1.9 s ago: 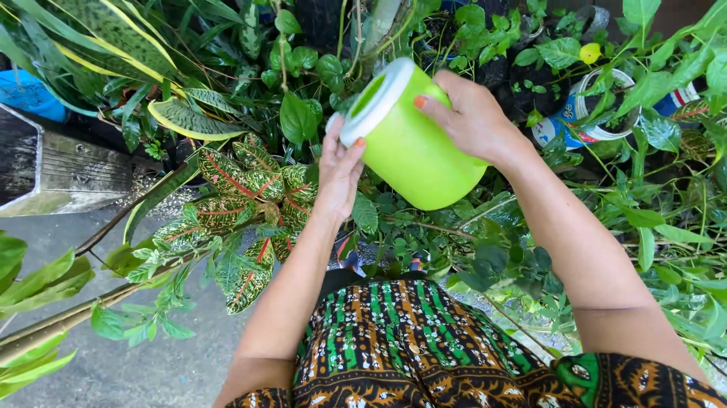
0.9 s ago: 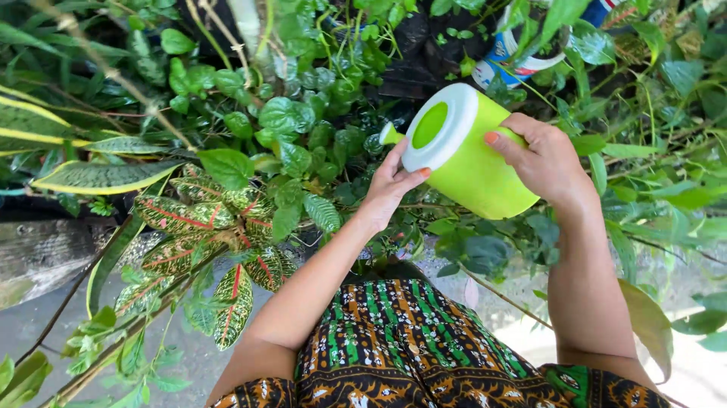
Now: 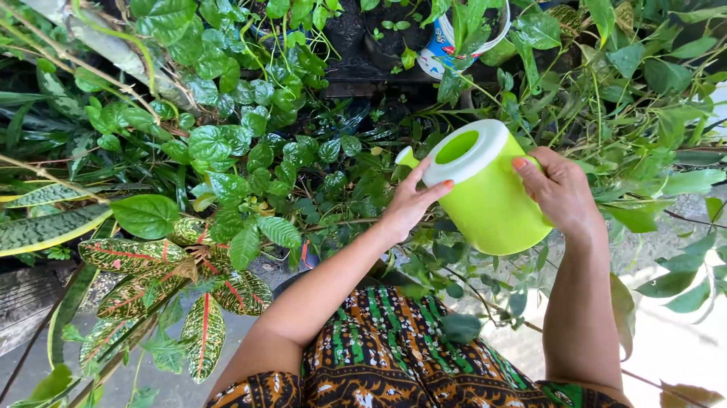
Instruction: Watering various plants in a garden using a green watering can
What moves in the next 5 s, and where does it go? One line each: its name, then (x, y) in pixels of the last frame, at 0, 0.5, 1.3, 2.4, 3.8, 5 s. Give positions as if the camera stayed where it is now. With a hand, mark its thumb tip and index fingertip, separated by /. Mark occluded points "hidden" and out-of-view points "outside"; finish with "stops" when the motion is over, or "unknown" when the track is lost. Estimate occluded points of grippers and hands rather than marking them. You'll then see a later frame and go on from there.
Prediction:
green watering can with white lid: (488, 186) (523, 186) (589, 172) (494, 138) (386, 178) (304, 182)
left hand: (450, 187)/(431, 157) (491, 172)/(474, 141) (555, 153)/(541, 115) (425, 132)/(415, 99) (318, 169)/(314, 144) (245, 188)/(238, 153)
right hand: (518, 159)/(528, 187) (570, 157)/(580, 189) (657, 154)/(654, 184) (546, 86)/(554, 110) (386, 114)/(415, 134) (293, 119)/(308, 136)

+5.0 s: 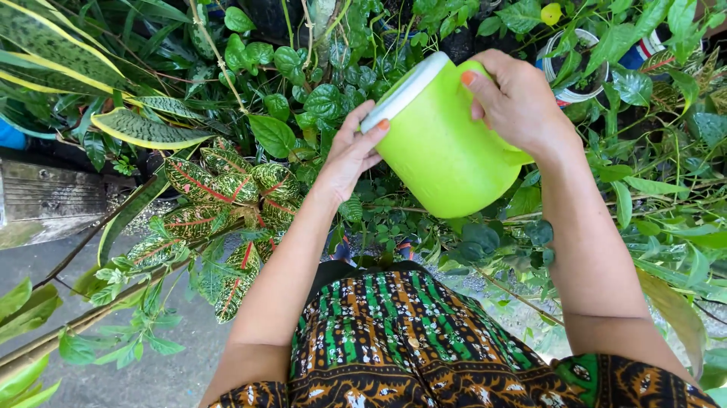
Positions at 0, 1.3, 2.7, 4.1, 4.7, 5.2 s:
green watering can with white lid: (441, 138) (573, 177) (704, 202) (624, 157) (591, 183) (583, 169)
left hand: (388, 128)/(377, 103) (508, 160)/(495, 142) (633, 170)/(628, 146) (541, 139)/(535, 115) (517, 162)/(511, 145) (515, 159)/(510, 129)
right hand: (467, 75)/(472, 94) (605, 125)/(596, 125) outside (689, 118)/(676, 115) (641, 138)/(635, 144) (636, 139)/(627, 132)

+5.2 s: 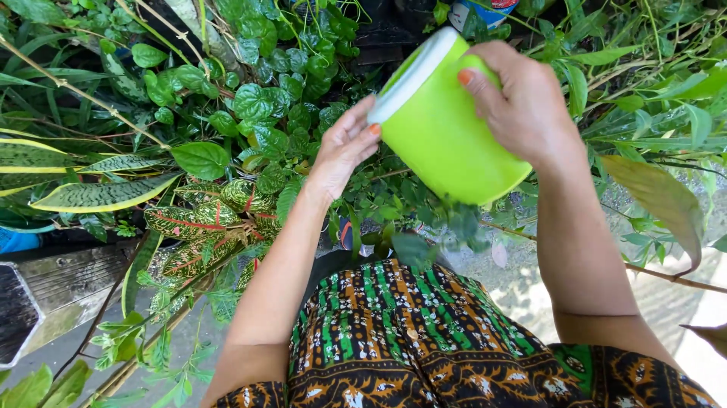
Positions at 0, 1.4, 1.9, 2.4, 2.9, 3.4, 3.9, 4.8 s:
green watering can with white lid: (445, 119) (221, 212) (306, 212) (358, 211) (401, 204) (435, 213) (451, 211) (385, 201)
left hand: (381, 132)/(374, 98) (163, 226)/(162, 191) (255, 214)/(257, 183) (302, 202)/(304, 169) (344, 184)/(343, 148) (384, 182)/(380, 139) (393, 183)/(394, 137) (323, 171)/(321, 128)
right hand: (467, 74)/(464, 67) (212, 180)/(208, 166) (290, 178)/(297, 165) (369, 170)/(376, 163) (429, 162)/(433, 142) (480, 169)/(482, 153) (506, 163)/(507, 149) (424, 161)/(425, 139)

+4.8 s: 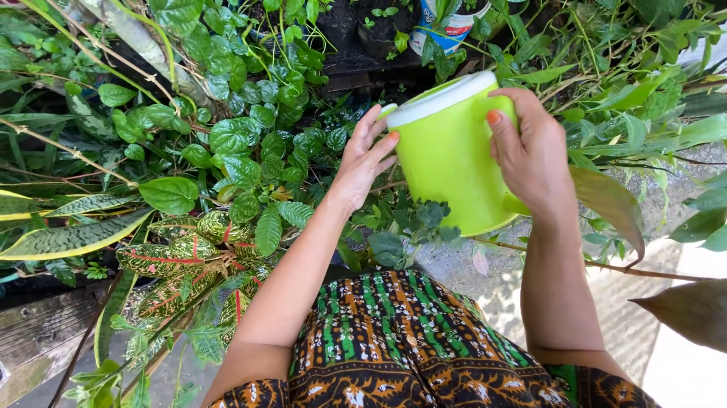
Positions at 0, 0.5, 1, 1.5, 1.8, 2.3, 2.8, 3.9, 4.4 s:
green watering can with white lid: (453, 155) (419, 154) (390, 169) (405, 185) (413, 145) (450, 150) (488, 103) (628, 64) (631, 50)
left hand: (398, 133)/(383, 104) (370, 142)/(357, 117) (339, 160)/(330, 139) (352, 172)/(346, 157) (359, 135)/(345, 111) (395, 131)/(389, 130) (452, 81)/(427, 82) (583, 64)/(561, 26) (575, 62)/(555, 19)
right hand: (494, 111)/(489, 96) (449, 116)/(450, 106) (409, 126)/(410, 121) (411, 141)/(413, 141) (439, 115)/(445, 98) (469, 107)/(468, 109) (515, 57)/(510, 56) (686, 22)/(680, 14) (684, 19)/(681, 9)

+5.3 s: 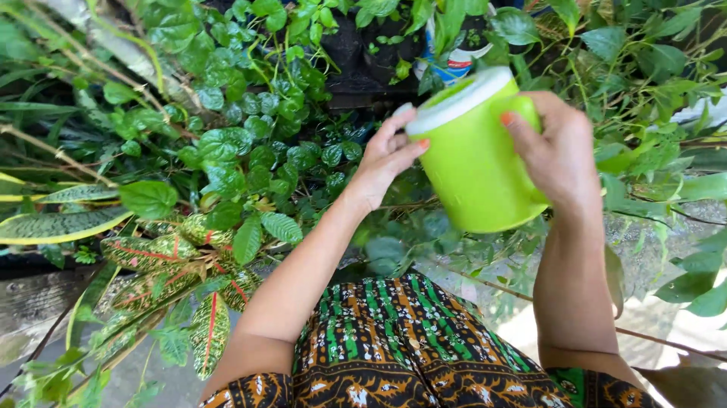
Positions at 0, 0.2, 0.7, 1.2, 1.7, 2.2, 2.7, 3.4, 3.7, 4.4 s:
green watering can with white lid: (477, 151) (460, 105) (427, 130) (383, 169) (380, 207) (350, 183) (326, 184) (351, 183) (361, 184) (408, 187)
left hand: (425, 147)/(416, 112) (407, 116)/(391, 66) (362, 132)/(343, 93) (331, 164)/(322, 134) (338, 188)/(332, 177) (298, 178)/(301, 167) (281, 191)/(287, 172) (312, 192)/(323, 192) (322, 188)/(331, 190) (369, 183)/(371, 179)
right hand: (509, 115)/(506, 106) (506, 88)/(505, 71) (470, 98)/(471, 88) (409, 135)/(406, 136) (384, 173)/(388, 169) (349, 156)/(351, 142) (305, 160)/(304, 148) (327, 160)/(332, 147) (339, 158)/(343, 150) (401, 162)/(404, 154)

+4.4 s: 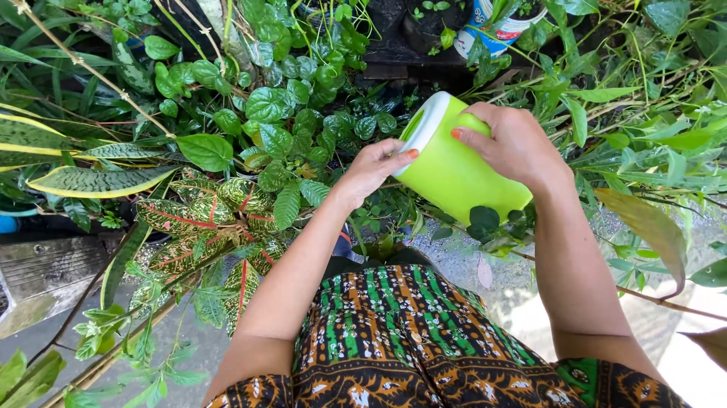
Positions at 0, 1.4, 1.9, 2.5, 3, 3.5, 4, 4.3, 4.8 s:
green watering can with white lid: (459, 160) (570, 149) (629, 136) (652, 123) (652, 129) (620, 127) (563, 113) (526, 115) (451, 112)
left hand: (418, 154)/(416, 152) (508, 152)/(503, 123) (551, 137)/(551, 114) (566, 126)/(565, 104) (580, 139)/(576, 79) (544, 143)/(542, 100) (500, 132)/(493, 76) (463, 141)/(453, 85) (392, 149)/(377, 90)
right hand: (456, 133)/(457, 126) (583, 130)/(610, 132) (631, 107)/(679, 118) (657, 88)/(681, 87) (666, 110)/(682, 106) (615, 110)/(622, 90) (571, 102)/(584, 90) (523, 104)/(538, 91) (442, 102)/(452, 85)

